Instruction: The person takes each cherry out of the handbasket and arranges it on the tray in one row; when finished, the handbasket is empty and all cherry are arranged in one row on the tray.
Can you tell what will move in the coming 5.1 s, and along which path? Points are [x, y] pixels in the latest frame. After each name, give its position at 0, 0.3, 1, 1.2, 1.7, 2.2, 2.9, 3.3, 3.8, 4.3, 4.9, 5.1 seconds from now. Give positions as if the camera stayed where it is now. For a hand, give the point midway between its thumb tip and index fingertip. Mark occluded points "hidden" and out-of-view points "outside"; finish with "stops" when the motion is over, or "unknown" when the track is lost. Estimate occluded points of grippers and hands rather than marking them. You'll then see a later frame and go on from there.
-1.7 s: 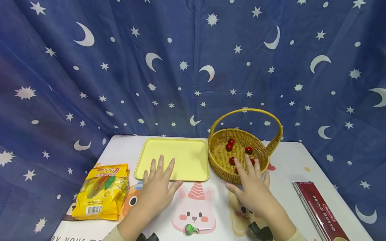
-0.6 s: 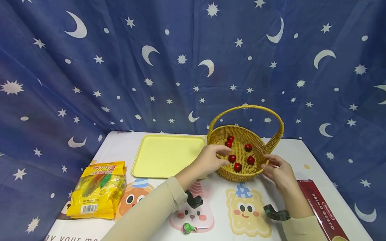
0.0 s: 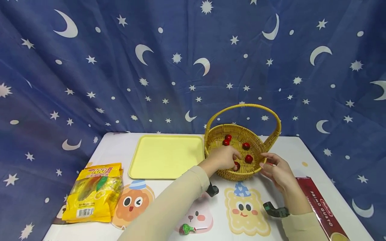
red cherry: [236, 166] [231, 160] [217, 145] [195, 138] [194, 153] [196, 156] stops
red cherry: [224, 158] [224, 158] [224, 158] [224, 158] [224, 158] [224, 158] [224, 158] [221, 153] [218, 149] [216, 145] [184, 152] [185, 156]
left hand: [239, 164] [235, 169] [220, 146] [202, 140] [196, 153] [197, 152] [228, 150] [225, 153] [231, 155] [219, 146] [185, 152] [186, 155]

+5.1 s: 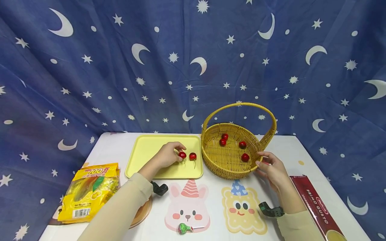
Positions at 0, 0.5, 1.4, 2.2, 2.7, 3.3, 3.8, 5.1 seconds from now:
red cherry: [245, 157] [245, 157] [245, 157] [241, 161] [237, 149] [197, 147] [171, 154] [171, 156]
left hand: [183, 155] [183, 151] [240, 153] [242, 165] [239, 150] [201, 150] [173, 155] [221, 150]

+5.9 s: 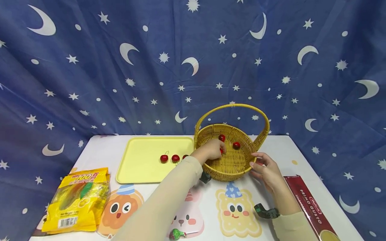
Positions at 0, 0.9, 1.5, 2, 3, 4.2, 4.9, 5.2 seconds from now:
red cherry: [221, 151] [197, 155] [153, 158] stops
red cherry: [236, 145] [236, 145] [236, 145] [236, 145] [236, 145] [244, 158] [238, 169] [237, 169]
left hand: [221, 153] [201, 158] [156, 160] [156, 160] [221, 153] [234, 154] [238, 170] [238, 169]

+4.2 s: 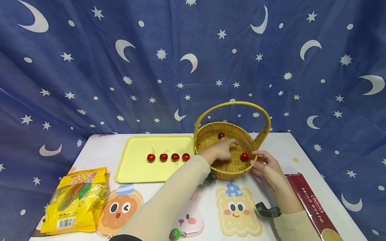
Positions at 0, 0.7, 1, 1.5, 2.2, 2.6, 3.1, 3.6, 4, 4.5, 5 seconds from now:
red cherry: [244, 157] [238, 167] [237, 168] [235, 146] [169, 145] [141, 156] stops
left hand: [234, 152] [239, 168] [238, 168] [237, 148] [173, 149] [144, 158] [143, 161] [142, 158] [174, 153] [224, 144] [225, 138]

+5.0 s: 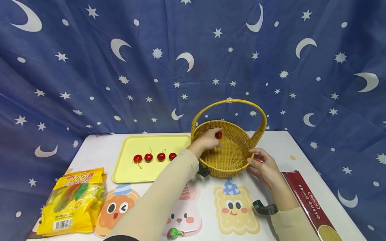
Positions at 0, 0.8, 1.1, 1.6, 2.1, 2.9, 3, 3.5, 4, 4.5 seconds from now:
red cherry: [218, 135] [231, 141] [231, 141] [232, 146] [228, 151] [216, 147] [206, 151] [131, 149] [126, 158] [126, 158]
left hand: [222, 137] [227, 143] [230, 144] [232, 147] [229, 154] [219, 152] [209, 155] [135, 152] [128, 161] [127, 157]

